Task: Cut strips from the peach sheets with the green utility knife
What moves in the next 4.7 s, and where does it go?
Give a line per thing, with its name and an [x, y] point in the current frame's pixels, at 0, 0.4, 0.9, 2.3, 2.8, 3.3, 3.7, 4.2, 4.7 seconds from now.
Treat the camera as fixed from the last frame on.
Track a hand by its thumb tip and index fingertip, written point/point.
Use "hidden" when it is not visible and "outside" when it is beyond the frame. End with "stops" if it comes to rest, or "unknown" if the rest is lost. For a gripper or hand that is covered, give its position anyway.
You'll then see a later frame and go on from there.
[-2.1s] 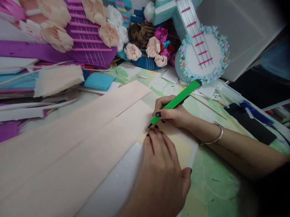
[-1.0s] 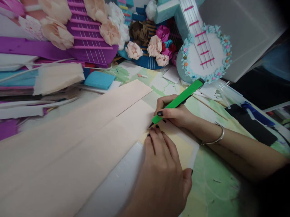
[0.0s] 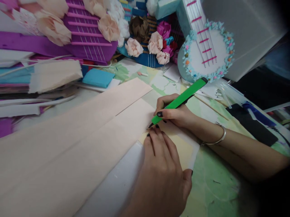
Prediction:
right hand: [156, 115]/[160, 117] [159, 111]/[160, 116] [158, 112]/[160, 116] [160, 110]/[161, 114] [160, 110]/[162, 113] [160, 110]/[164, 113] [160, 110]/[164, 114] [161, 109]/[164, 113] [162, 110]/[163, 110]

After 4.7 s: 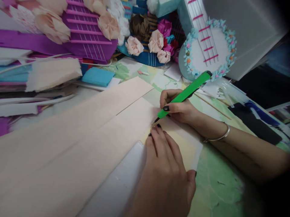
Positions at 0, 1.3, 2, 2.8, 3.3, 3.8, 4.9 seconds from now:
right hand: [164, 109]/[165, 109] [164, 107]/[170, 108] [165, 106]/[171, 107] stops

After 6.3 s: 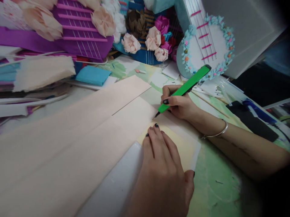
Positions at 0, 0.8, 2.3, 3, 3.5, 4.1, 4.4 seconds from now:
green utility knife: [184, 89] [184, 89] [185, 87] [186, 85] [184, 84] [208, 73] [237, 84]
pale yellow card template: [177, 149] [177, 149] [177, 149] [180, 150] [183, 165] outside hidden
left hand: [188, 167]/[166, 134] [189, 168]/[166, 134] [190, 169]/[167, 135] [189, 167]/[166, 135] [183, 174]/[161, 142] outside [177, 202]/[177, 168]
right hand: [164, 102]/[170, 103] [164, 102]/[171, 103] [166, 99]/[173, 101] [168, 86]/[177, 92] [167, 85]/[173, 91] [190, 65]/[180, 69] [227, 72]/[191, 68]

